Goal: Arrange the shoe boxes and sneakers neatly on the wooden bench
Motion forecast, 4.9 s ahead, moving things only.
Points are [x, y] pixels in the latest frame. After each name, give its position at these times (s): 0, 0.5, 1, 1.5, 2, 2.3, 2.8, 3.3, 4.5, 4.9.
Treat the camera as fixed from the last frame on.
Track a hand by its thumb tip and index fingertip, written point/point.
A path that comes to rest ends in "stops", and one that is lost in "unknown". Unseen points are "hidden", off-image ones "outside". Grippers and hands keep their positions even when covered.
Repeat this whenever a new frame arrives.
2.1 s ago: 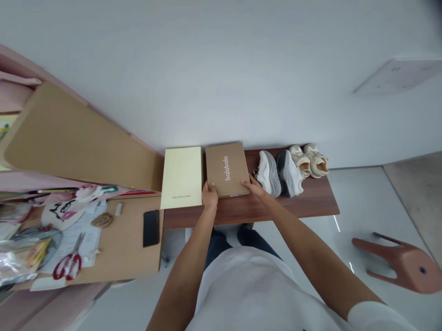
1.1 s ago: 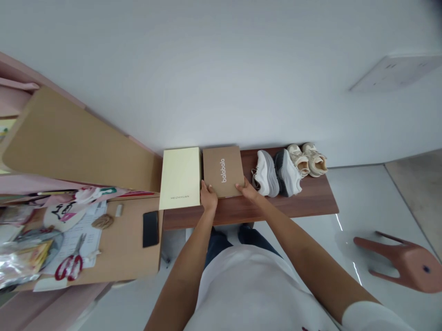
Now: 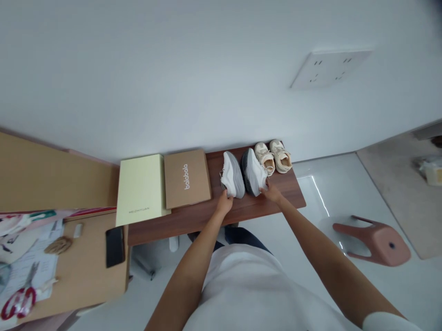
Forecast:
white sneaker with gray sole: [233, 175] [232, 173] [228, 171] [223, 168] stops
white sneaker with gray sole: [253, 172] [252, 171] [248, 169] [244, 165] stops
left hand: [233, 197]/[231, 191] [232, 194]/[230, 189] [232, 190]/[232, 184] [232, 189]/[232, 186] [230, 190]/[230, 187] [230, 190]/[231, 187] [239, 187]/[235, 176] [270, 182]/[271, 171] [267, 175]/[265, 174] [268, 177]/[266, 176]
right hand: [260, 189]/[262, 180] [257, 187]/[257, 185] [251, 185]/[254, 182] [244, 184]/[245, 183] [242, 185]/[243, 183] [241, 186]/[242, 185] [250, 182]/[250, 179] [291, 173]/[286, 167] [279, 171]/[278, 167] [277, 174]/[275, 171]

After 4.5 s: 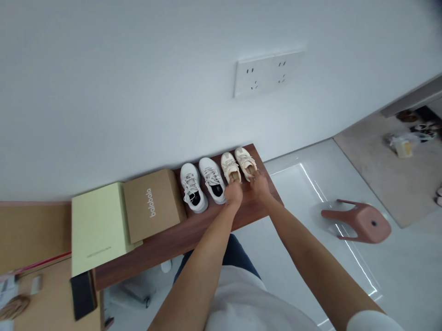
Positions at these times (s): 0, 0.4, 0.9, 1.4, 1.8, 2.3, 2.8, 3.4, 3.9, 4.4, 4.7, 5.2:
brown shoe box: [152, 204] [152, 204] [152, 204] [152, 204] [152, 204] [152, 204] [152, 204] [152, 204] [152, 204] [152, 206] [156, 203] [132, 217]
white sneaker with gray sole: [193, 188] [193, 188] [193, 188] [193, 188] [193, 188] [193, 188] [193, 188] [197, 187] [199, 196] [200, 200] stops
white sneaker with gray sole: [213, 180] [213, 180] [213, 180] [213, 180] [213, 180] [213, 180] [213, 180] [222, 182] [226, 192] stops
small cream sneaker: [231, 168] [231, 170] [231, 171] [231, 173] [230, 171] [239, 174] [244, 177] stops
small cream sneaker: [246, 164] [246, 165] [245, 166] [245, 168] [245, 166] [257, 168] [258, 173] stops
left hand: [240, 184]/[239, 182] [242, 186]/[241, 185] [237, 187]/[236, 177] [220, 219]/[225, 215] [243, 187]/[239, 183] [238, 187]/[241, 186] [229, 208]/[226, 199] [196, 208]/[198, 206] [199, 227]/[198, 216] [140, 236]/[142, 230] [139, 234]/[137, 223] [149, 248]/[122, 241]
right hand: [252, 178]/[250, 173] [251, 182]/[249, 178] [251, 184]/[253, 174] [250, 187]/[253, 178] [249, 180]/[250, 178] [267, 176]/[266, 179] [265, 186]/[270, 183] [228, 196]/[232, 197] [234, 220]/[236, 217] [177, 217]/[181, 212] [187, 214]/[185, 211] unknown

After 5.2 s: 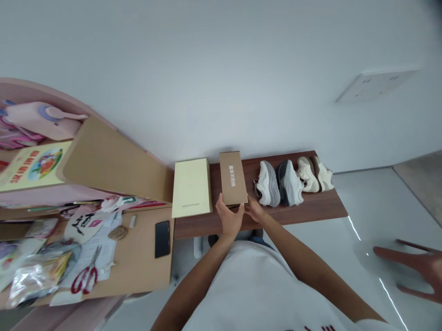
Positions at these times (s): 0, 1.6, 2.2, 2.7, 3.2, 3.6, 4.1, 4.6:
left hand: [239, 205]/[220, 194] [173, 211]/[167, 202] [202, 233]/[193, 213] [181, 214]/[181, 209] [166, 211]/[165, 206] [171, 212]/[173, 207] [174, 207]/[181, 208] unknown

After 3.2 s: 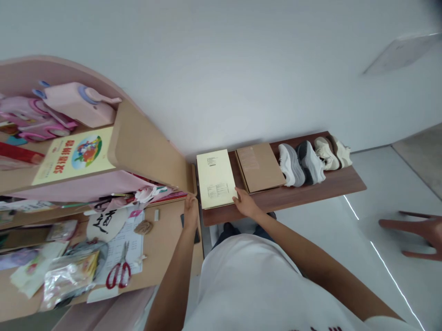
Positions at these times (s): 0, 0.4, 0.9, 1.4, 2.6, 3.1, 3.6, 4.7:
left hand: [195, 198]/[192, 195] [199, 200]/[199, 196] [201, 196]/[207, 196] unknown
right hand: [234, 198]/[233, 187] [229, 198]/[229, 187] [228, 193]/[236, 182] [227, 192]/[230, 186] [230, 190]/[232, 180] [221, 189]/[225, 182] [222, 190]/[223, 182] [236, 186]/[233, 178]

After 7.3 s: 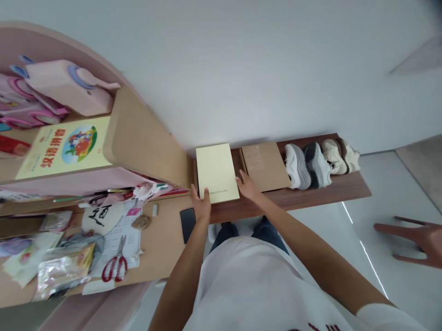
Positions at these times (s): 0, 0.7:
left hand: [207, 188]/[195, 183] [245, 178]/[246, 176]
right hand: [235, 176]/[238, 169] [271, 174]/[278, 163]

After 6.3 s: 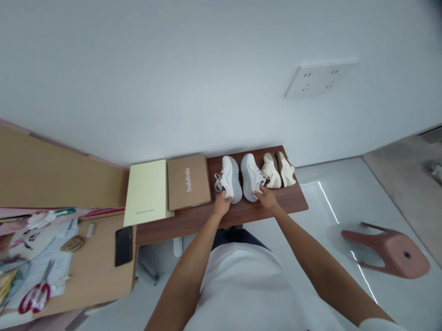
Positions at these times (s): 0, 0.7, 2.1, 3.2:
white sneaker with gray sole: [230, 179] [221, 175] stops
white sneaker with gray sole: [252, 177] [241, 172] stops
small cream sneaker: [271, 171] [271, 171] [270, 170] [261, 161]
small cream sneaker: [286, 169] [286, 169] [285, 169] [277, 158]
left hand: [231, 198]/[229, 194] [229, 194]/[229, 192] [269, 189]/[267, 185] [263, 175]/[264, 169]
right hand: [254, 192]/[255, 192] [239, 190]/[240, 189] [287, 186]/[285, 180] [278, 173]/[276, 171]

